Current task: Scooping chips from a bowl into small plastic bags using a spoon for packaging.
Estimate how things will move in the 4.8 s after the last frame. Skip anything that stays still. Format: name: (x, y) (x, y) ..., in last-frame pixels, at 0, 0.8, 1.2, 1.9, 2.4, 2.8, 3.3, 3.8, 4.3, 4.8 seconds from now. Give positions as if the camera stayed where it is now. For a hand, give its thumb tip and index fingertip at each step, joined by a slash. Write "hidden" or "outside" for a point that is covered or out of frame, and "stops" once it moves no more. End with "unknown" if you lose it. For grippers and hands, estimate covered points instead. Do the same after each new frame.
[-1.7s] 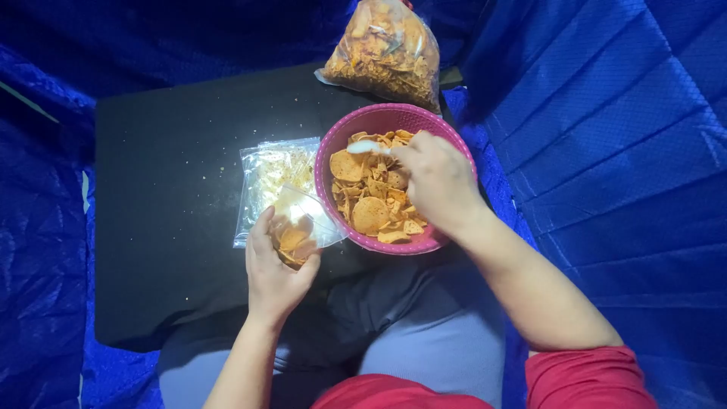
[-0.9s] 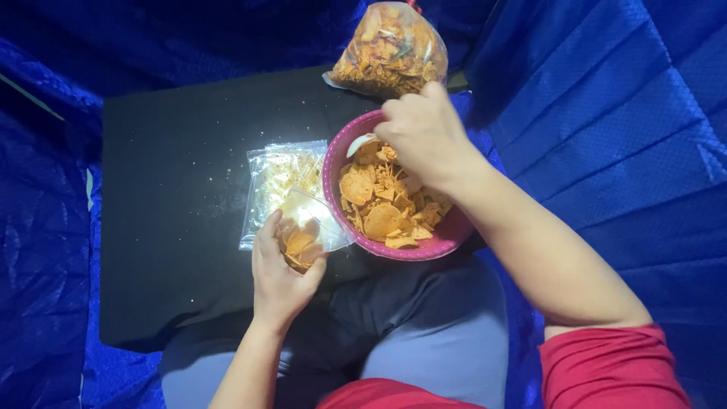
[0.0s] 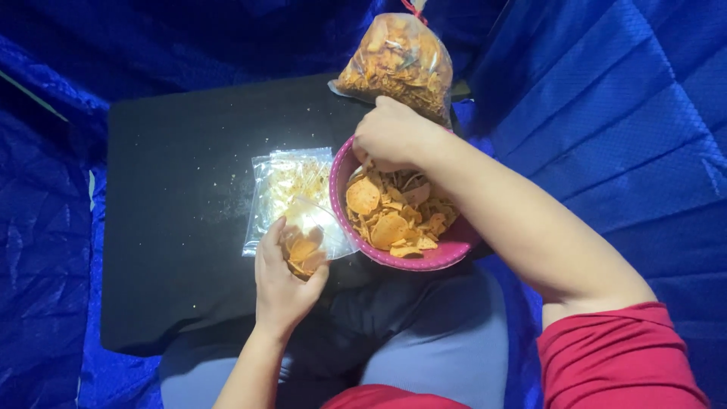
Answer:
white plastic spoon: (368, 167) (394, 174) (398, 179) (440, 167) (466, 191) (437, 193) (448, 196) (434, 199) (441, 205) (423, 214)
right hand: (371, 157)/(372, 164) (404, 166)/(389, 177) (423, 159)/(400, 173) (490, 166)/(462, 164) (502, 202)/(478, 197) (460, 202)/(438, 198) (484, 203)/(459, 200) (467, 215)/(458, 200) (485, 230)/(476, 210) (448, 235)/(450, 217)

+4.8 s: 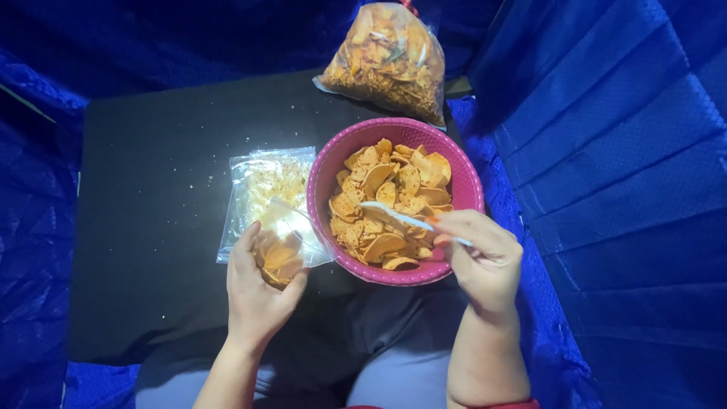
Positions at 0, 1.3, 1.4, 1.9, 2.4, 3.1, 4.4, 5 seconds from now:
white plastic spoon: (409, 220) (441, 213) (436, 211) (428, 210) (422, 209) (411, 200) (386, 203) (350, 217)
right hand: (435, 243)/(437, 224) (479, 209)/(479, 207) (474, 207)/(472, 204) (466, 215)/(450, 215) (464, 206)/(448, 210) (443, 186)/(432, 191) (424, 197)/(412, 196) (378, 211)/(369, 212)

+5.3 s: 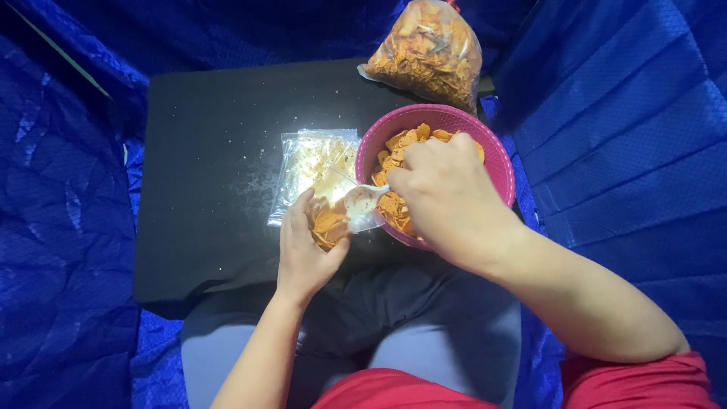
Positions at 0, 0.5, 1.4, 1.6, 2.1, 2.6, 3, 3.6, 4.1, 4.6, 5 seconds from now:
white plastic spoon: (378, 192) (354, 208) (346, 198) (351, 187) (364, 193) (386, 191) (449, 195) (454, 203) stops
small clear zip bag of chips: (333, 215) (331, 214) (325, 218) (335, 210) (346, 208) (346, 214) (338, 212) (284, 257) (299, 245) (281, 209) (289, 200)
left hand: (349, 239)/(311, 190) (348, 239)/(309, 190) (348, 236)/(303, 189) (366, 234)/(313, 185) (368, 242)/(323, 181) (337, 255)/(335, 188) (342, 247)/(331, 209) (308, 304)/(290, 247) (310, 288)/(301, 256) (284, 239)/(290, 218) (290, 229)/(291, 209)
right hand: (405, 183)/(398, 188) (363, 183)/(366, 194) (377, 201)/(367, 201) (385, 188)/(366, 187) (411, 197)/(384, 190) (436, 204)/(407, 196) (485, 212)/(464, 207) (349, 312)/(341, 262) (321, 283)/(311, 242) (318, 233)/(313, 206) (314, 229)/(308, 225)

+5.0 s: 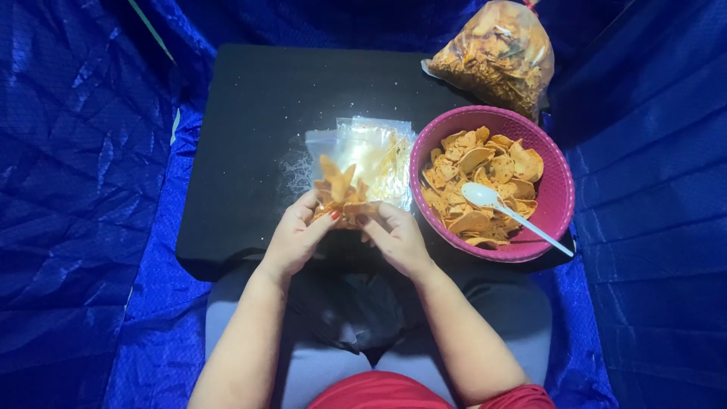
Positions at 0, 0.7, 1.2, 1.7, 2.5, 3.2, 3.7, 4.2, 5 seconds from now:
white plastic spoon: (512, 214) (512, 214) (512, 214) (512, 214) (512, 214) (512, 214) (512, 214) (521, 214) (515, 190)
small clear zip bag of chips: (342, 185) (352, 193) (343, 189) (339, 212) (328, 202) (329, 205) (337, 208) (363, 213) (389, 203)
left hand: (340, 214)/(344, 194) (317, 201)/(340, 189) (334, 213)/(334, 194) (327, 213)/(331, 194) (344, 241)/(341, 201) (343, 228)/(346, 216) (350, 223)/(347, 209) (365, 232)/(376, 206) (377, 217)/(396, 201)
right hand: (361, 218)/(355, 214) (366, 208)/(362, 234) (351, 220)/(354, 223) (348, 228)/(353, 221) (354, 227)/(353, 228) (358, 225)/(361, 236) (357, 220)/(366, 239) (525, 241)/(531, 220) (551, 205)/(529, 196)

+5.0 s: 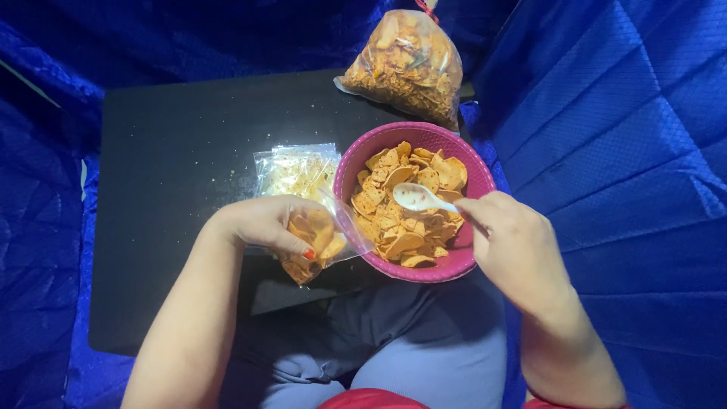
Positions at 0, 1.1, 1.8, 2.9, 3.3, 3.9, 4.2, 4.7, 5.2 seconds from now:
white plastic spoon: (441, 204) (437, 220) (391, 241) (337, 235) (382, 220) (409, 244) (388, 248) (431, 242) (458, 217)
small clear zip bag of chips: (319, 239) (337, 237) (312, 255) (312, 260) (312, 256) (328, 258) stops
left hand: (307, 258)/(327, 233) (346, 272)/(319, 201) (321, 277)/(298, 225) (306, 288)/(290, 220) (318, 274)/(280, 221) (328, 275)/(304, 221) (328, 274)/(306, 219) stops
right hand: (476, 216)/(455, 211) (468, 225)/(450, 224) (426, 246)/(406, 247) (339, 238)/(352, 240) (426, 251)/(399, 229) (431, 255)/(422, 255) (403, 265)/(401, 266) (473, 245)/(450, 247) (492, 220)/(476, 218)

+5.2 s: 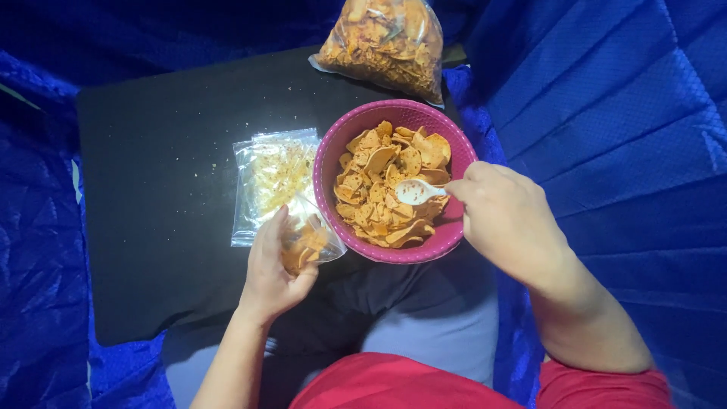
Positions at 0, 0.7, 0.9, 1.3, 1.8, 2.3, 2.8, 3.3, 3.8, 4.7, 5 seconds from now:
white plastic spoon: (437, 192) (422, 199) (387, 201) (355, 215) (356, 205) (432, 198) (430, 202) (425, 211) (409, 217) (396, 212) (363, 217)
right hand: (467, 194)/(452, 193) (466, 197)/(446, 201) (430, 200)/(408, 203) (393, 234)/(375, 210) (410, 241)/(382, 206) (466, 215)/(448, 194) (469, 199)/(451, 202) (459, 208)/(443, 211) (444, 219)/(427, 218) (436, 214)/(416, 212) (403, 217)/(383, 219)

